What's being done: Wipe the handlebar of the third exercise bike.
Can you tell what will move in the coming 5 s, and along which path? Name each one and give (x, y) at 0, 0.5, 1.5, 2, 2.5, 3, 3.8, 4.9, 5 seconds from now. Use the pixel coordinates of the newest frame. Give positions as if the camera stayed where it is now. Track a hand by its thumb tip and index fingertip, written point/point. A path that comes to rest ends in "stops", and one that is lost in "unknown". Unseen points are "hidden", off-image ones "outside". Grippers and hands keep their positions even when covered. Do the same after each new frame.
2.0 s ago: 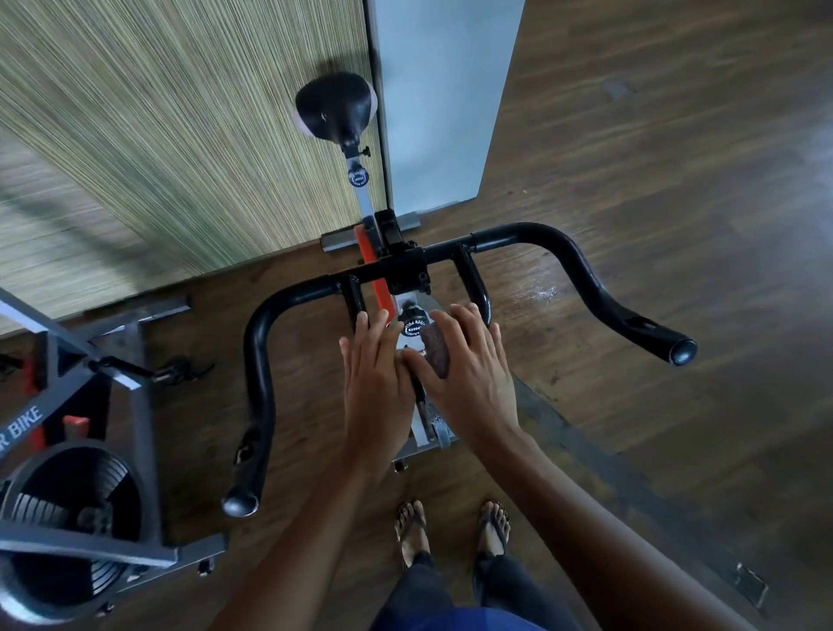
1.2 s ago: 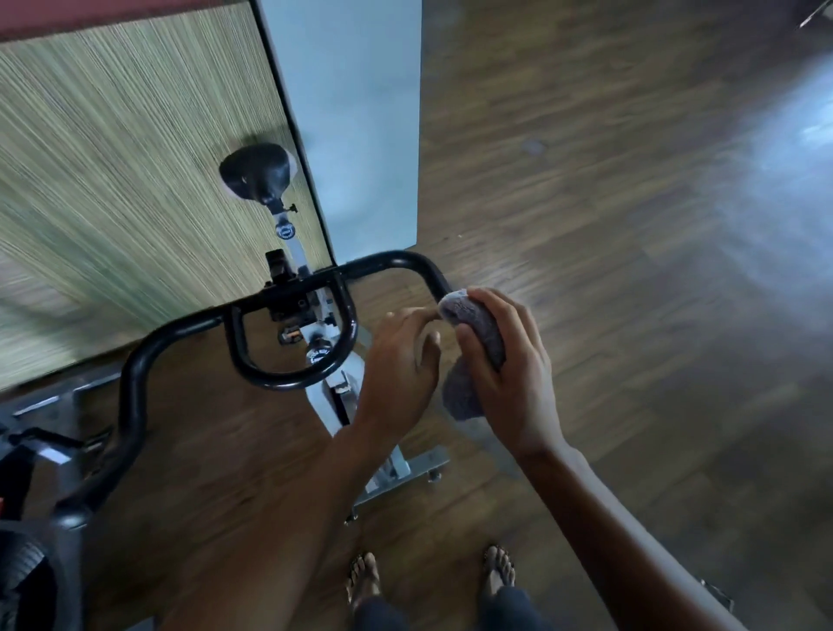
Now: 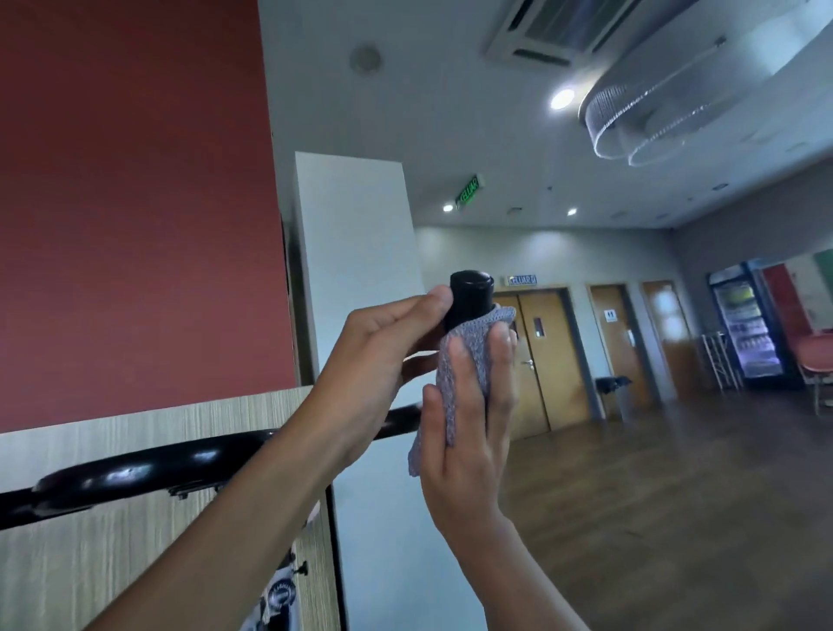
grey cleaning cloth: (465, 367) (455, 400) (422, 413) (361, 442) (318, 481) (259, 445) (183, 473) (446, 260) (516, 275)
left hand: (444, 295)/(482, 311) (446, 336)/(466, 359) (386, 414)/(387, 409) (270, 467)/(279, 420) (270, 474)/(278, 413) (100, 539)/(96, 438) (48, 489)/(95, 437) (375, 292)/(385, 299) (433, 295)/(441, 303)
right hand: (437, 386)/(456, 340) (429, 402)/(450, 383) (386, 421)/(430, 415) (356, 429)/(404, 421) (330, 467)/(376, 440) (253, 463)/(261, 403) (193, 466)/(170, 421) (445, 254)/(421, 253) (496, 270)/(472, 269)

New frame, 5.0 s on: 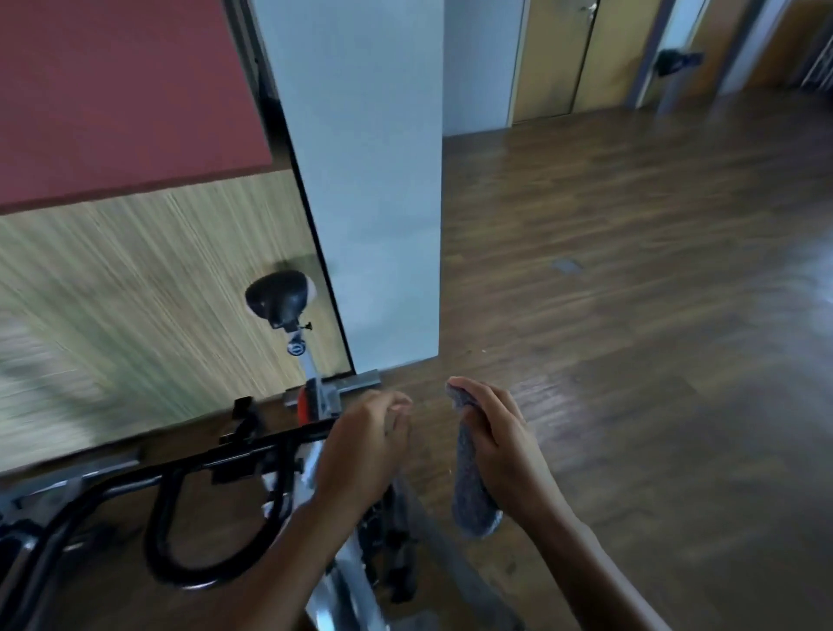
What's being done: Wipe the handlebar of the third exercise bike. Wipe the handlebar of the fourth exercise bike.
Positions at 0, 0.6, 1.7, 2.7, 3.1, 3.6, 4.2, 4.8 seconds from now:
grey cleaning cloth: (470, 471) (579, 329) (413, 212) (299, 296) (297, 320) (295, 310) (276, 307) (283, 306)
left hand: (402, 407)/(410, 399) (502, 302)/(503, 297) (360, 219)/(364, 218) (269, 314)/(265, 313) (271, 317)/(267, 314) (272, 317)/(269, 313) (273, 329)/(269, 322) (289, 329)/(277, 317)
right hand: (468, 408)/(448, 380) (570, 294)/(552, 280) (392, 192)/(377, 193) (291, 283)/(282, 284) (296, 309)/(291, 303) (293, 303)/(282, 306) (286, 316)/(272, 312) (291, 313)/(278, 302)

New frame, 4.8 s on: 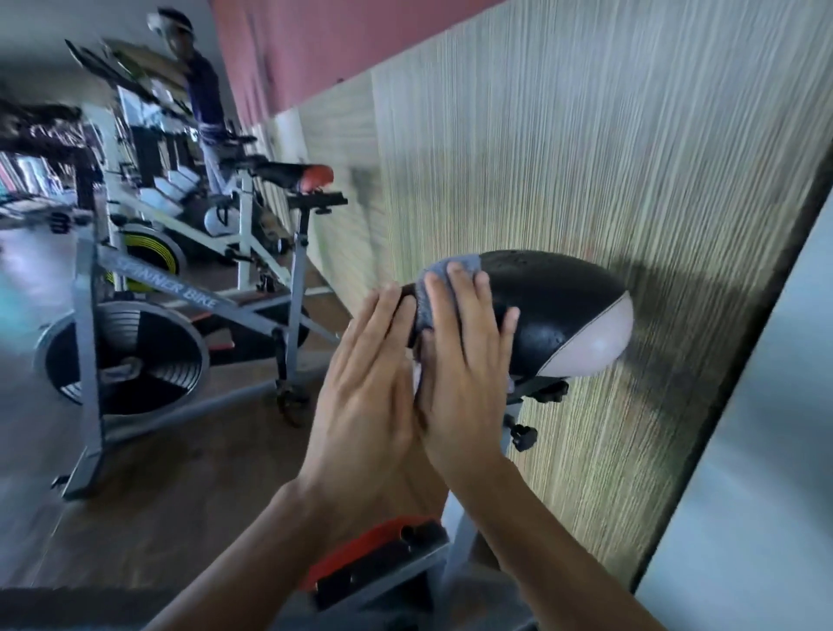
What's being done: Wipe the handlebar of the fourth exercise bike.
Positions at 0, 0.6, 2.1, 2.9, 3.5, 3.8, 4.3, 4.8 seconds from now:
grey cleaning cloth: (440, 289) (512, 289) (582, 360) (582, 353) (582, 322) (554, 295) (522, 266) (467, 283)
left hand: (394, 355)/(395, 298) (400, 379)/(410, 292) (476, 379)/(487, 299) (490, 378)/(492, 297) (435, 379)/(451, 288) (435, 377)/(446, 287) (426, 348)/(432, 286) (407, 365)/(400, 299)
right hand: (436, 325)/(442, 271) (514, 340)/(514, 272) (616, 324)/(596, 280) (606, 334)/(593, 282) (590, 269)/(582, 257) (553, 302)/(529, 258) (512, 273)/(498, 251) (477, 292)/(450, 271)

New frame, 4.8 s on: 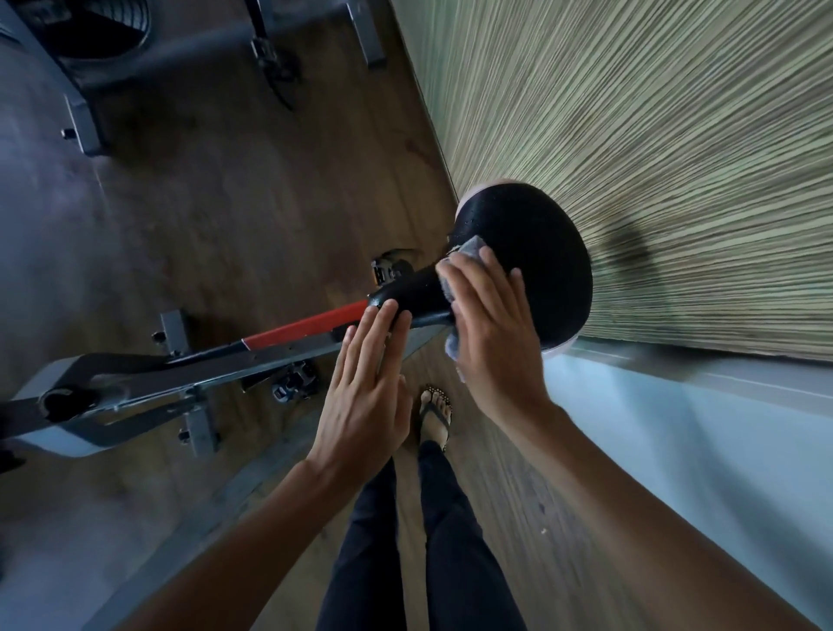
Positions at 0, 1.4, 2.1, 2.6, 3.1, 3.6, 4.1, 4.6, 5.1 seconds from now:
grey cleaning cloth: (458, 289) (429, 292) (409, 287) (434, 304) (513, 265) (495, 286) (523, 262) (505, 291) (503, 287)
left hand: (391, 376)/(395, 314) (439, 298)/(408, 260) (429, 314)/(406, 266) (505, 317)/(487, 257) (550, 272)/(554, 234) (433, 315)/(456, 274) (432, 315)/(450, 277) (433, 313)/(439, 281) (429, 315)/(441, 277)
right hand: (462, 303)/(449, 262) (515, 290)/(519, 254) (514, 288)/(515, 252) (553, 283)/(538, 256) (580, 273)/(564, 247) (519, 234)/(539, 196) (536, 198)/(536, 174) (504, 234)/(499, 205) (496, 240)/(492, 211)

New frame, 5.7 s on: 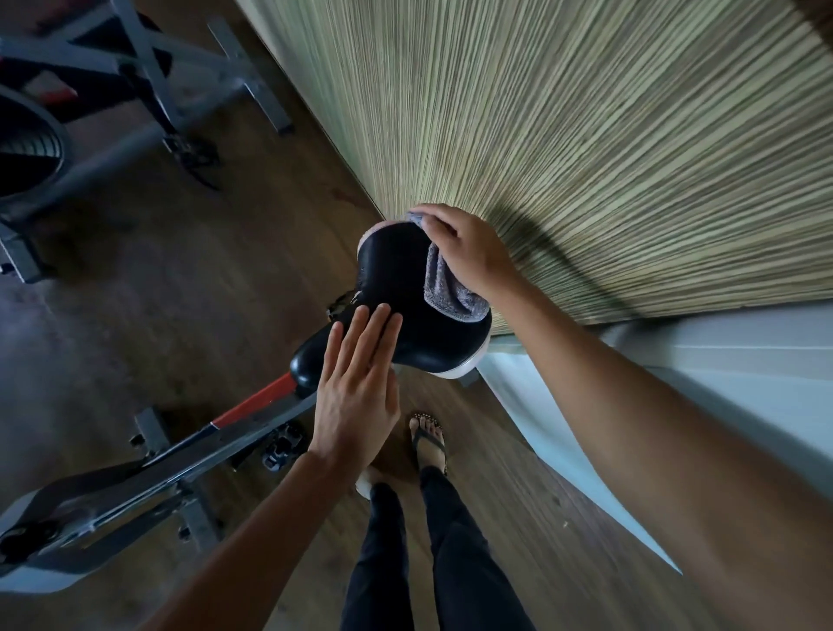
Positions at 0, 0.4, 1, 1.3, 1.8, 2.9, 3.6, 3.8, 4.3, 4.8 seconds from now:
grey cleaning cloth: (448, 280) (451, 345) (436, 338) (427, 318) (429, 335) outside outside outside outside outside
left hand: (382, 362)/(385, 316) (381, 361)/(385, 316) (365, 352)/(366, 313) (352, 370)/(345, 325) (339, 387)/(334, 346) outside outside outside unknown
right hand: (430, 220)/(415, 212) (481, 302)/(482, 277) (445, 284)/(457, 254) (416, 306)/(412, 268) (421, 304)/(410, 274) outside outside outside outside outside

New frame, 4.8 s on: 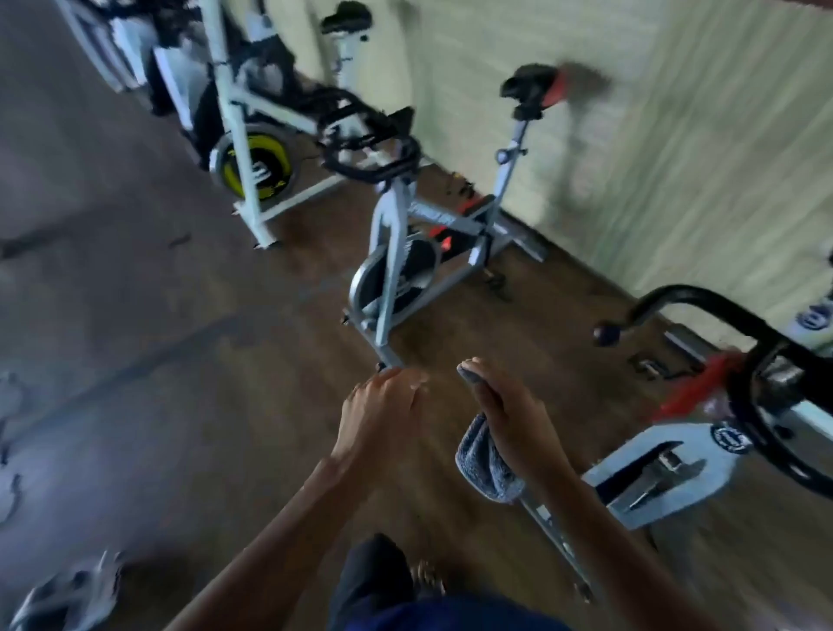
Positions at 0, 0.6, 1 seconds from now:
grey cleaning cloth: (483, 449) (552, 235) (639, 197)
left hand: (423, 374)/(433, 364) (568, 176)/(577, 178) (674, 148)/(683, 153)
right hand: (480, 369)/(465, 357) (595, 207)/(599, 202) (691, 182)/(702, 176)

